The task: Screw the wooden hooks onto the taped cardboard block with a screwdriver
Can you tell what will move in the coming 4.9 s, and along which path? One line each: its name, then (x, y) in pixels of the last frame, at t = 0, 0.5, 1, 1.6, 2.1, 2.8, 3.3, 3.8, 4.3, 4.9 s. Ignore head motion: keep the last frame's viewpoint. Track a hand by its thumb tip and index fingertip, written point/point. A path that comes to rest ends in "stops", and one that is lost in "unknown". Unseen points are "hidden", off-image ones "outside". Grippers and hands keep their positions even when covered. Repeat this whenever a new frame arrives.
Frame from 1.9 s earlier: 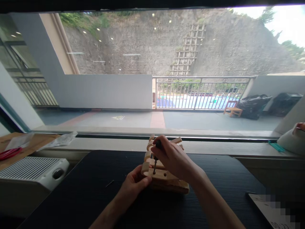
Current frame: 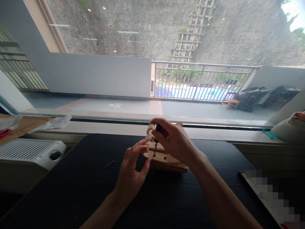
right hand: (155, 132)/(151, 125) (157, 131)/(152, 123) (156, 130)/(153, 123) (160, 130)/(162, 130) (154, 131)/(160, 133) (154, 131)/(163, 134) (155, 130)/(164, 133) (155, 131)/(162, 132) stops

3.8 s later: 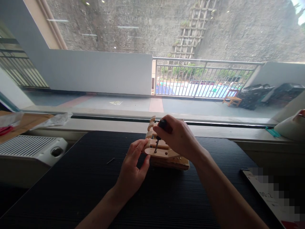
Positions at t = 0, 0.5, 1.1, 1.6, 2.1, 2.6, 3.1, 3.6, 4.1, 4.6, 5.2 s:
right hand: (156, 128)/(162, 129) (158, 128)/(160, 128) (157, 128)/(160, 128) (157, 127)/(156, 124) (158, 127)/(155, 124) (158, 127)/(157, 122) (159, 127)/(157, 121) (160, 126)/(162, 123) (159, 126)/(163, 123) (159, 127)/(162, 126) (159, 125)/(162, 127)

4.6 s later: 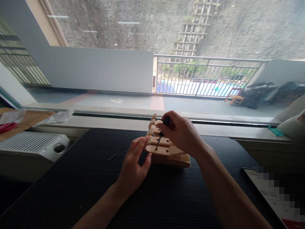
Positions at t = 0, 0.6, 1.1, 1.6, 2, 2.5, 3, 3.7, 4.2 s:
right hand: (160, 125)/(164, 123) (161, 122)/(164, 125) (162, 122)/(164, 123) (161, 126)/(158, 120) (159, 127)/(158, 125) (160, 125)/(161, 121) (161, 124)/(163, 125) (159, 126)/(162, 126) (161, 127)/(160, 127)

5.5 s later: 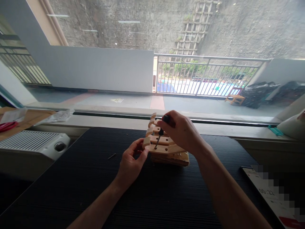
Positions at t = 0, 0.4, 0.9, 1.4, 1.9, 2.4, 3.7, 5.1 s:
right hand: (160, 122)/(166, 124) (159, 125)/(156, 121) (159, 123)/(161, 122) (162, 121)/(166, 124) (162, 121)/(165, 122) (161, 120)/(166, 124) (162, 121)/(164, 122) (158, 125)/(157, 125)

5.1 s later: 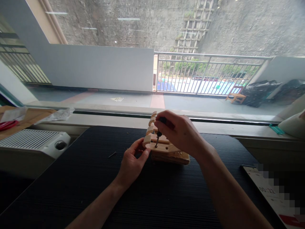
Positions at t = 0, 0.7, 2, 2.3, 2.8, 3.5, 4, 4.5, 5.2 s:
right hand: (158, 123)/(157, 123) (160, 121)/(161, 123) (162, 120)/(164, 120) (160, 122)/(157, 122) (158, 123)/(154, 121) (160, 124)/(159, 124) (160, 125)/(156, 121) (161, 122)/(162, 124) (159, 124)/(156, 122)

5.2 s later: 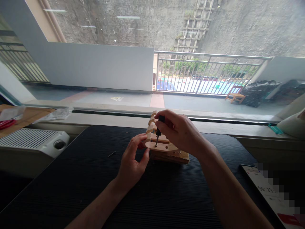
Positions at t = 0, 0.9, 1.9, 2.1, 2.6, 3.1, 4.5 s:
right hand: (159, 123)/(155, 121) (162, 119)/(163, 120) (160, 120)/(160, 122) (163, 118)/(165, 120) (162, 118)/(164, 119) (160, 121)/(161, 122) (164, 129)/(162, 131)

